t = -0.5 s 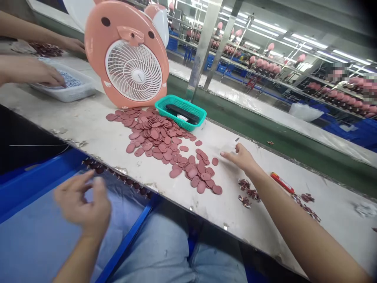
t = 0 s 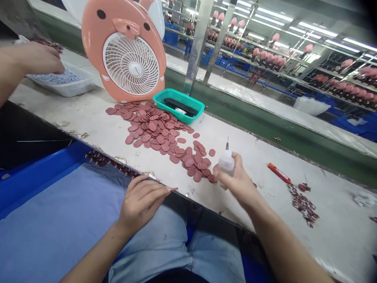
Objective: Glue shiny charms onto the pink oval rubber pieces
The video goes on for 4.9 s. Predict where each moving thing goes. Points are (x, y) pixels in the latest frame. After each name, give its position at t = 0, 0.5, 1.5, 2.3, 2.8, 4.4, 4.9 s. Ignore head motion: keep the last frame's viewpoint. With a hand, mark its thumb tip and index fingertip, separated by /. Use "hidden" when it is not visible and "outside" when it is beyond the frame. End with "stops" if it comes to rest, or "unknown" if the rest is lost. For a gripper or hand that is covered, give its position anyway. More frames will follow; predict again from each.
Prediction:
translucent glue bottle: (226, 163) (205, 219) hidden (254, 263) (251, 261) (235, 153) (235, 153)
pink oval rubber piece: (173, 189) (180, 228) (189, 236) (188, 235) (186, 233) hidden hidden
left hand: (162, 193)/(170, 193) (189, 240)/(183, 221) (188, 233)/(191, 221) (191, 232)/(189, 219) (186, 234)/(188, 221) unknown
right hand: (213, 170)/(223, 158) (190, 216)/(195, 201) unknown

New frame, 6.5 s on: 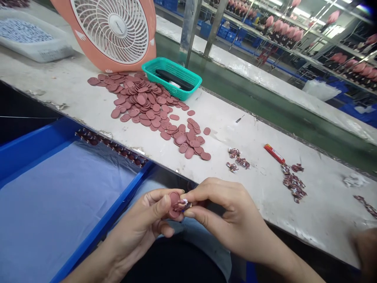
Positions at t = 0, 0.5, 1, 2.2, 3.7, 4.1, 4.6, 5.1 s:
translucent glue bottle: (230, 131) (230, 131) (230, 131) (230, 131) (230, 131) (230, 131) (227, 128) (217, 158)
pink oval rubber piece: (174, 205) (174, 208) (166, 220) (162, 203) hidden hidden hidden hidden
shiny red and silver charm: (184, 204) (178, 213) (153, 231) (150, 211) hidden hidden hidden hidden
left hand: (173, 193)/(182, 197) (175, 200)/(179, 200) (169, 236)/(175, 209) (161, 194)/(170, 194) (97, 146)/(93, 145) (92, 139)/(86, 142) (127, 133)/(128, 123) (131, 153)/(130, 153)
right hand: (185, 210)/(180, 206) (184, 219)/(177, 217) unknown

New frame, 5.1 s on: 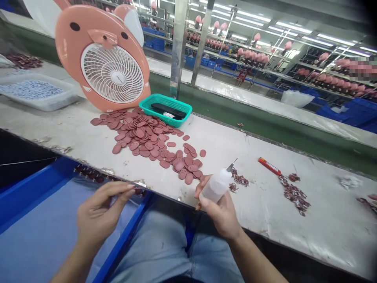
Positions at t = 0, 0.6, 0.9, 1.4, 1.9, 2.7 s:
translucent glue bottle: (216, 187) (202, 229) (213, 209) (251, 258) (245, 266) (244, 264)
pink oval rubber piece: (138, 190) (179, 253) (179, 257) (179, 234) (178, 238) (177, 239)
left hand: (135, 189)/(134, 188) (175, 264)/(182, 251) (175, 266)/(186, 247) (181, 239)/(184, 222) (181, 247)/(182, 228) (180, 249)/(181, 228)
right hand: (199, 199)/(200, 189) (182, 270)/(185, 233) (209, 219)/(212, 200) (264, 280)/(235, 229) (236, 260)/(232, 242) (259, 282)/(232, 240)

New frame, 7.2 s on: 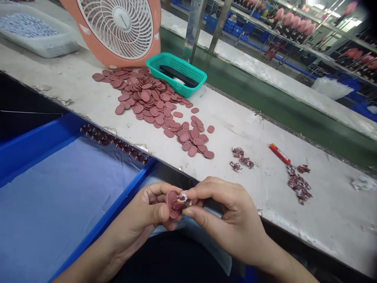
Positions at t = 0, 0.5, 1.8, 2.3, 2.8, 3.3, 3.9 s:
pink oval rubber piece: (173, 204) (173, 202) (170, 209) (170, 208) (172, 209) (167, 210) (164, 210)
shiny red and silver charm: (183, 200) (180, 200) (171, 215) (171, 214) (172, 219) (167, 218) (163, 218)
left hand: (171, 207)/(177, 196) (170, 204)/(177, 196) (170, 224)/(177, 203) (166, 218)/(174, 212) (171, 218)/(173, 215) (162, 218)/(170, 215) (160, 216)/(169, 211)
right hand: (184, 208)/(178, 200) (183, 208)/(177, 202) (183, 217)/(177, 215) (184, 220)/(174, 209) (182, 222)/(176, 218) (177, 229)/(172, 207) (170, 220)/(168, 218)

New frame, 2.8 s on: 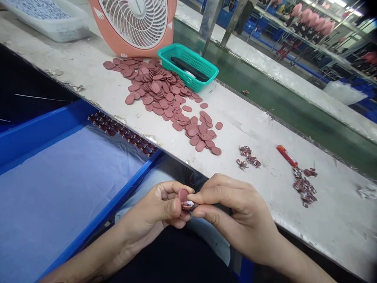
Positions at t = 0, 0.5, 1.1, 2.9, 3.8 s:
pink oval rubber piece: (183, 198) (178, 199) (174, 199) hidden hidden
shiny red and silver charm: (188, 205) (185, 204) (179, 203) hidden hidden
left hand: (184, 206)/(182, 205) (176, 205)/(179, 204) (171, 203)/(177, 201) (114, 139)/(109, 137) (177, 149)/(180, 127)
right hand: (194, 211)/(188, 207) (189, 217)/(184, 196) (182, 209)/(179, 206) unknown

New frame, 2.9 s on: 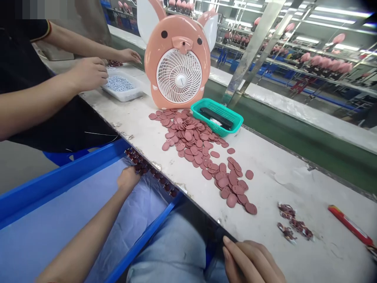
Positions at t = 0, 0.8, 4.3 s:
translucent glue bottle: (296, 172) (296, 172) outside
left hand: (143, 171)/(139, 168) (209, 201)/(213, 177) outside/(251, 260)

